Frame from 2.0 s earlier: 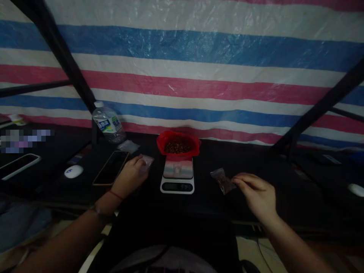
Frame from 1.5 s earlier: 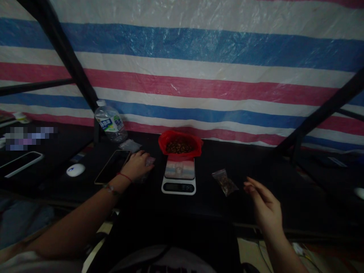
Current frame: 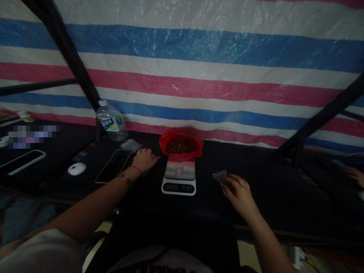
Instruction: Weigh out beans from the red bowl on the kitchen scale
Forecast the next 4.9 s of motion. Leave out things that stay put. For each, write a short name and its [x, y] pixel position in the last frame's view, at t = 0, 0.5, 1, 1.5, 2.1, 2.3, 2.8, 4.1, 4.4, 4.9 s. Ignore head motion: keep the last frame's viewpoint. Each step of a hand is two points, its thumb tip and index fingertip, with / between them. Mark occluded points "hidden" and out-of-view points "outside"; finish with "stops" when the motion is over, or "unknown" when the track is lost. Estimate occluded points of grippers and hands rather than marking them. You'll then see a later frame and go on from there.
small clear zip bag for beans: [222, 180] [221, 180] [217, 176] [184, 143] [179, 135] [183, 135] [180, 138] [180, 143] stops
left hand: [159, 157]/[152, 154] [152, 164]/[153, 156] unknown
right hand: [224, 186]/[224, 179] [223, 187]/[226, 176] [218, 182]/[217, 170] [189, 150]/[180, 136] [183, 142]/[175, 126] [187, 142]/[179, 126] [184, 147]/[178, 133] [183, 144]/[182, 149] [186, 140]/[187, 144] [180, 151]/[178, 134]

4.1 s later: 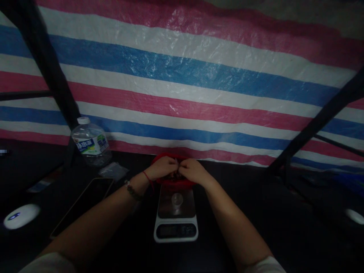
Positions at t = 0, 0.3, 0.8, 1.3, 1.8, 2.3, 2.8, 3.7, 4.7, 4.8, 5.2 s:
small clear zip bag for beans: [178, 168] [179, 164] [180, 166] [178, 164] [184, 163] [185, 157] [184, 160] [182, 161] [185, 156] [183, 159] [181, 153]
left hand: [178, 168]/[177, 173] [174, 166]/[173, 172] [173, 167]/[172, 172] [173, 155]/[170, 160] [178, 164]/[177, 166] [179, 164]/[181, 163] [177, 163]/[180, 161] [174, 170]/[177, 169] [180, 176]/[182, 172] unknown
right hand: [181, 170]/[180, 176] [184, 164]/[185, 169] [178, 179]/[175, 157] [187, 171]/[184, 167] [191, 168]/[188, 162] [191, 157]/[190, 150] [192, 158]/[189, 158] [188, 155]/[185, 155] [192, 152]/[189, 152] stops

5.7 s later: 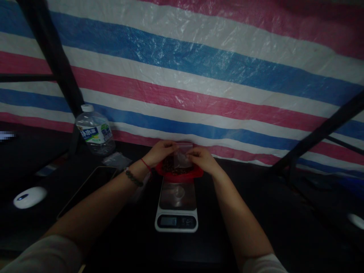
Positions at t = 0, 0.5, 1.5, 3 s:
small clear zip bag for beans: [183, 155] [176, 156] [132, 192] hidden
bunch of empty clear zip bags: [139, 190] [139, 190] [139, 190] [124, 218]
left hand: [181, 148]/[178, 151] [175, 143]/[174, 145] [136, 184]/[140, 182] [116, 223]/[126, 193]
right hand: [188, 156]/[186, 158] [188, 150]/[185, 152] [176, 163]/[172, 160] [126, 225]/[120, 215]

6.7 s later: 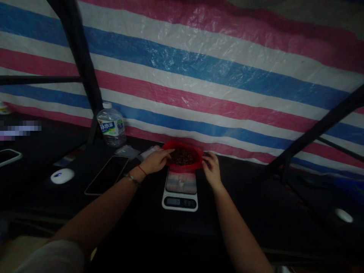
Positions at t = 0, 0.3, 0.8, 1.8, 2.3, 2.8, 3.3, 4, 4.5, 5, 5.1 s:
small clear plastic cup: [181, 183] [181, 183] [181, 183] [181, 183] [181, 183] [181, 183] [181, 180] [182, 154] stops
left hand: [165, 159]/[175, 151] [164, 162]/[169, 161] [169, 160]/[173, 162] [187, 162]/[182, 165] [179, 162]/[175, 165] [181, 157]/[179, 160] [185, 188]/[187, 178] [182, 157]/[184, 153] [180, 159]/[183, 155] stops
right hand: [205, 161]/[202, 157] [198, 163]/[196, 163] [204, 161]/[202, 164] [197, 163]/[194, 162] [204, 163]/[200, 160] [198, 158]/[191, 156] [182, 164]/[180, 154] [189, 159]/[185, 157] [186, 163]/[187, 156] [189, 161]/[186, 159] [190, 160]/[186, 158]

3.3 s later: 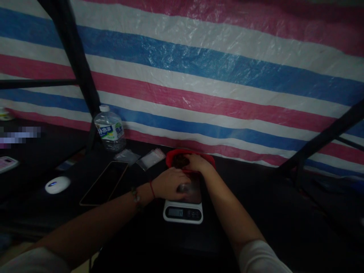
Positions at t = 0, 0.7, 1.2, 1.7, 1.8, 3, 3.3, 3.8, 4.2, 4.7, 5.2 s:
small clear plastic cup: [183, 187] [184, 158] [185, 161] [185, 159] [184, 160] [185, 159] [184, 158] [183, 157] [183, 158] [184, 160] [182, 157]
left hand: [188, 197]/[190, 186] [184, 162]/[186, 156] [182, 163]/[186, 158] [181, 163]/[185, 156] [181, 163]/[185, 158] [186, 163]/[187, 157] [185, 162]/[186, 156] [182, 161]/[183, 155] [184, 162]/[185, 156] [186, 163]/[189, 154] [185, 160]/[186, 153]
right hand: [185, 169]/[182, 158] [192, 163]/[188, 161] [189, 168]/[190, 160] [192, 165]/[188, 163] [193, 164]/[189, 162] [191, 155]/[183, 151] [194, 155]/[186, 151] [188, 166]/[185, 161] [191, 158]/[187, 156] [189, 158]/[185, 151] [194, 153]/[187, 151]

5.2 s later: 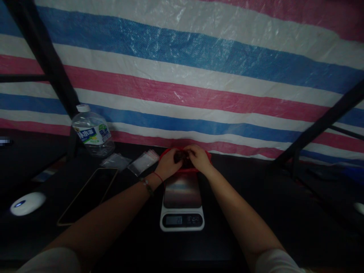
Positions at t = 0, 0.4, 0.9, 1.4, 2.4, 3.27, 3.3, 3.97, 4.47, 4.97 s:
small clear plastic cup: [178, 157] [179, 157] [180, 158] [180, 155] [184, 153] [183, 156] [183, 157] [186, 151] stops
right hand: [190, 152]/[183, 151] [185, 163]/[182, 160] [186, 163]/[182, 157] [188, 163]/[183, 163] [182, 159]/[181, 148] [188, 160]/[184, 154] [188, 161]/[184, 154] [185, 157]/[184, 146] [187, 157]/[183, 149] [187, 157]/[184, 149]

